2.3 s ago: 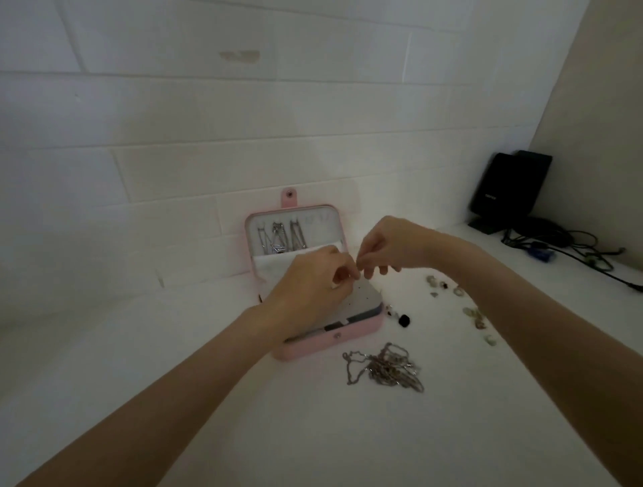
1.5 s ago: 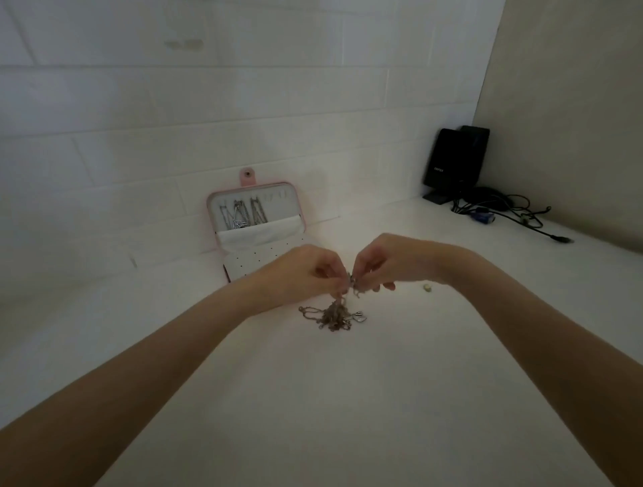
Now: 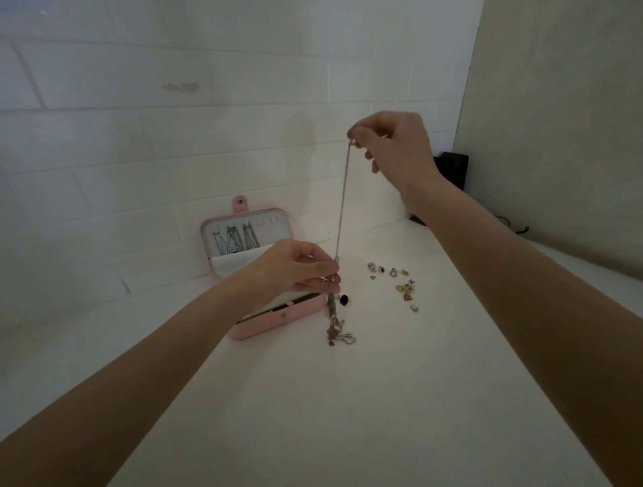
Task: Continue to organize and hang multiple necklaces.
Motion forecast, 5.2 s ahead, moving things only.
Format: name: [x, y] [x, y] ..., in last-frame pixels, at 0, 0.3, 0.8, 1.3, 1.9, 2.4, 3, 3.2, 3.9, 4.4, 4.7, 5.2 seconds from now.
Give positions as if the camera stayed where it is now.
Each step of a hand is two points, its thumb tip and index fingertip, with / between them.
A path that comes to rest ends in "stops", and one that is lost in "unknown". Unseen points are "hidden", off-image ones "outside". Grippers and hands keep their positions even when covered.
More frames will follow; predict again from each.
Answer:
thin silver pendant necklace: [342, 216] [345, 211] [350, 227] [416, 228] [363, 200] [336, 209] [332, 210] [328, 220] [296, 208] [276, 175] [262, 179] [260, 183]
silver chain necklace: [331, 296] [326, 299] [309, 307] [311, 332] stops
left hand: [336, 268]/[338, 271] [338, 278]/[340, 278] [316, 277]/[314, 283] [320, 305]/[312, 312] [335, 211]/[346, 215] [274, 187]/[277, 187] [315, 141]/[323, 140] [336, 161]/[346, 160] [292, 129]/[299, 128] [280, 168]/[283, 169] [264, 195]/[266, 194] [258, 208]/[261, 210]
right hand: [358, 132]/[348, 137] [376, 107]/[364, 107] [409, 160]/[411, 151] [399, 140]/[401, 132] [380, 123]/[371, 125] [396, 181]/[392, 186] [364, 286]/[353, 285] [340, 237]/[327, 221] [285, 154]/[280, 152] [258, 94]/[257, 96] [262, 111]/[262, 113] [263, 123]/[261, 125]

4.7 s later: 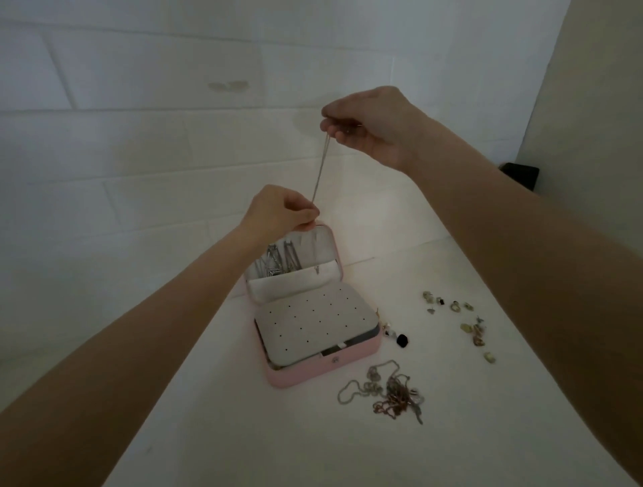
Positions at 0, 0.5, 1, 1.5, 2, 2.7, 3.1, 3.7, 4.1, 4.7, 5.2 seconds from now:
thin silver pendant necklace: [315, 196] [309, 198] [315, 206] [301, 207] [300, 242] [303, 247] [304, 249] [306, 251] [304, 251] [305, 251] [309, 246]
left hand: [315, 213]/[316, 212] [303, 225]/[306, 227] [304, 239]/[301, 226] [303, 226]/[305, 229] [293, 229]/[291, 240] [297, 225]/[283, 232] [296, 228]/[283, 222] [302, 244]/[307, 232] [298, 237]/[299, 238] [294, 234]/[287, 238] [287, 265]/[296, 256]
right hand: [325, 116]/[324, 118] [320, 129]/[318, 131] [315, 151]/[313, 151] [305, 148]/[307, 145] [328, 223]/[329, 226] [302, 225]/[320, 236] [312, 231]/[321, 231] [311, 253]/[319, 258] [305, 236]/[309, 241] [311, 231]/[319, 232] [330, 251]/[326, 246]

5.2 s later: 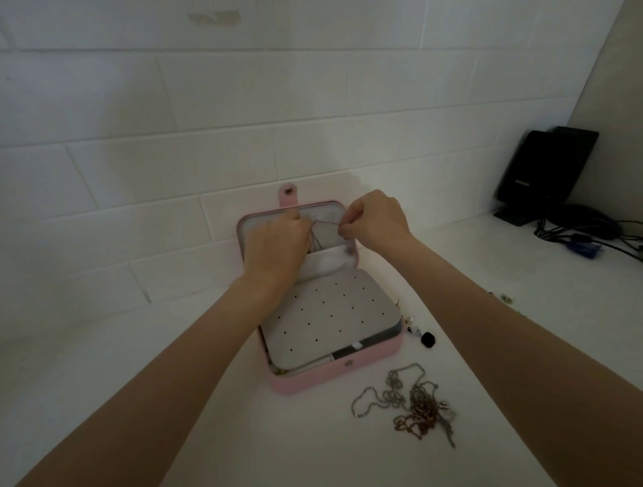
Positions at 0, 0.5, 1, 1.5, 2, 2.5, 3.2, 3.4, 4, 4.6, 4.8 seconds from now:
pink jewelry box: [318, 290] [318, 290] [318, 290] [326, 300] [323, 298] [294, 275] stops
thin silver pendant necklace: [320, 227] [319, 228] [318, 231] [326, 245] [304, 224] stops
silver chain necklace: [388, 394] [388, 394] [388, 394] [388, 394] [388, 394] [388, 394] [397, 393] [408, 396] [407, 356] [399, 366] [405, 355]
left hand: [294, 248]/[304, 238] [310, 248]/[307, 247] [308, 259]/[311, 254] [314, 261]/[319, 258] [258, 259]/[239, 239] [227, 242]/[216, 227] [405, 406]/[399, 380] [396, 389]/[393, 383] [403, 279]/[410, 292] [408, 300]/[414, 322] [401, 306]/[407, 322]
right hand: [344, 232]/[339, 227] [347, 211]/[351, 207] [323, 211]/[328, 205] [335, 243]/[320, 247] [355, 251]/[357, 254] [337, 224]/[332, 223] [409, 395]/[420, 388] [447, 426]/[449, 415] [413, 339]/[408, 338] [423, 305]/[423, 311] [446, 291]/[454, 299]

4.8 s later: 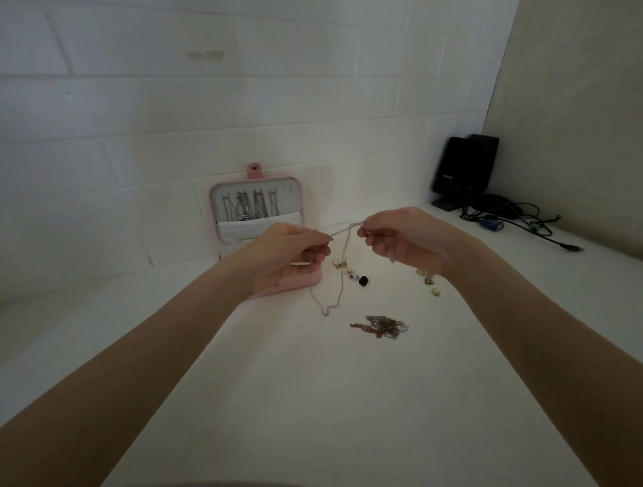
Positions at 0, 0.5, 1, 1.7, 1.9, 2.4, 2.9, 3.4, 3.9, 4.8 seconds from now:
silver chain necklace: [336, 273] [344, 266] [351, 269] [341, 200] [331, 192] [293, 174] [263, 174] [266, 160] [274, 177] [282, 185]
left hand: [331, 240]/[333, 247] [328, 218]/[324, 219] [326, 219]/[329, 225] [316, 222]/[320, 233] [307, 238]/[310, 248] [280, 204]/[287, 196] [263, 165]/[265, 166] [265, 156]/[267, 157] [270, 175]/[273, 177] [267, 183]/[260, 176]
right hand: [358, 228]/[360, 230] [361, 228]/[371, 229] [370, 224]/[374, 234] [362, 134]/[361, 137] [363, 128]/[362, 127] [305, 109]/[301, 110] [275, 130]/[272, 129] [274, 119]/[272, 119] [282, 140]/[281, 140] [297, 169]/[296, 175]

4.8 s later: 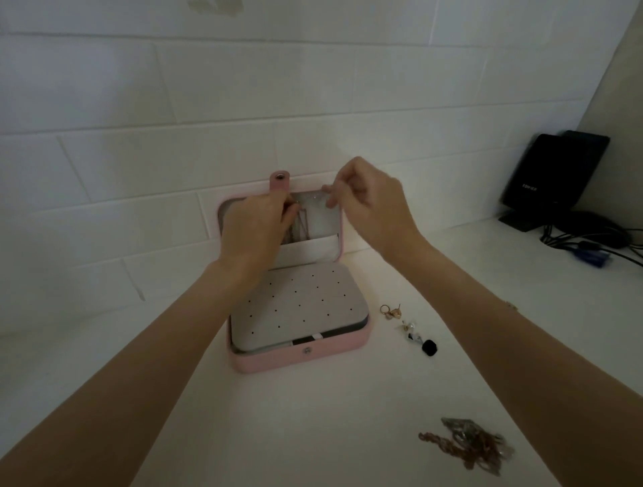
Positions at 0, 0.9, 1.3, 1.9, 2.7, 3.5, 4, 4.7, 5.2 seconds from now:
silver chain necklace: [316, 199] [304, 205] [299, 209] [302, 225] [304, 218] [311, 228] [306, 225] stops
silver necklace with heart pendant: [482, 442] [482, 442] [482, 442] [482, 442] [482, 442] [482, 442] [482, 442] [482, 442] [498, 462]
left hand: [297, 197]/[287, 186] [289, 199]/[279, 207] [284, 197]/[275, 197] [292, 218]/[290, 216] [286, 201]/[278, 207] [291, 242]/[286, 238] [286, 250]/[289, 250] [378, 323]/[381, 314] [463, 436]/[462, 421]
right hand: [340, 181]/[340, 190] [309, 198]/[311, 192] [304, 194]/[310, 202] [310, 223]/[310, 224] [301, 189]/[310, 197] [332, 243]/[332, 239] [310, 217]/[308, 213] [386, 316]/[382, 316] [478, 449]/[487, 448]

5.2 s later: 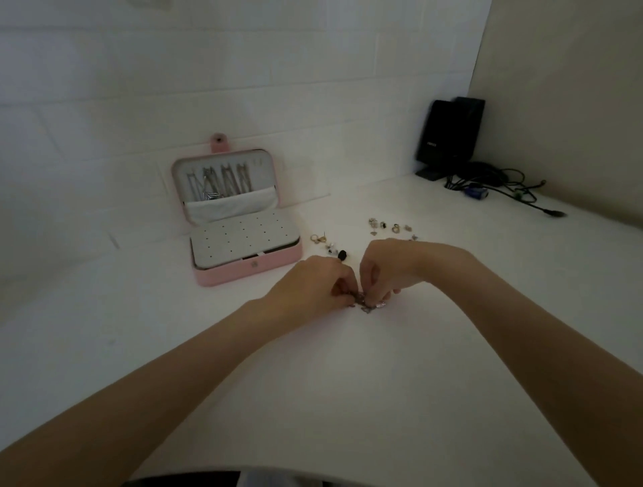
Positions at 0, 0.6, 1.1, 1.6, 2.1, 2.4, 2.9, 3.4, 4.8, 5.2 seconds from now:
rose gold necklace: [359, 301] [335, 268] [326, 242] [327, 253] [306, 222] [311, 176] [274, 164] [306, 260] [284, 289] [281, 290]
silver necklace with heart pendant: [372, 304] [367, 257] [368, 222] [370, 219] [353, 274] stops
thin rose gold chain with charm: hidden hidden hidden hidden hidden hidden [329, 218] [369, 262] [335, 247] [340, 270]
left hand: [355, 297]/[356, 291] [331, 229]/[333, 234] [317, 228]/[317, 234] [311, 236]/[310, 244] [317, 155]/[315, 159] [314, 97]/[314, 102] [268, 58]/[269, 61] [316, 234]/[313, 241] [296, 260]/[295, 264] [338, 224]/[344, 223]
right hand: [365, 304]/[369, 300] [373, 231]/[373, 238] [386, 162]/[392, 169] [367, 167]/[368, 179] [374, 251]/[366, 249] [309, 252]/[297, 248] [321, 198]/[314, 209] [367, 250]/[368, 266] [357, 186]/[354, 203] [347, 223]/[350, 240]

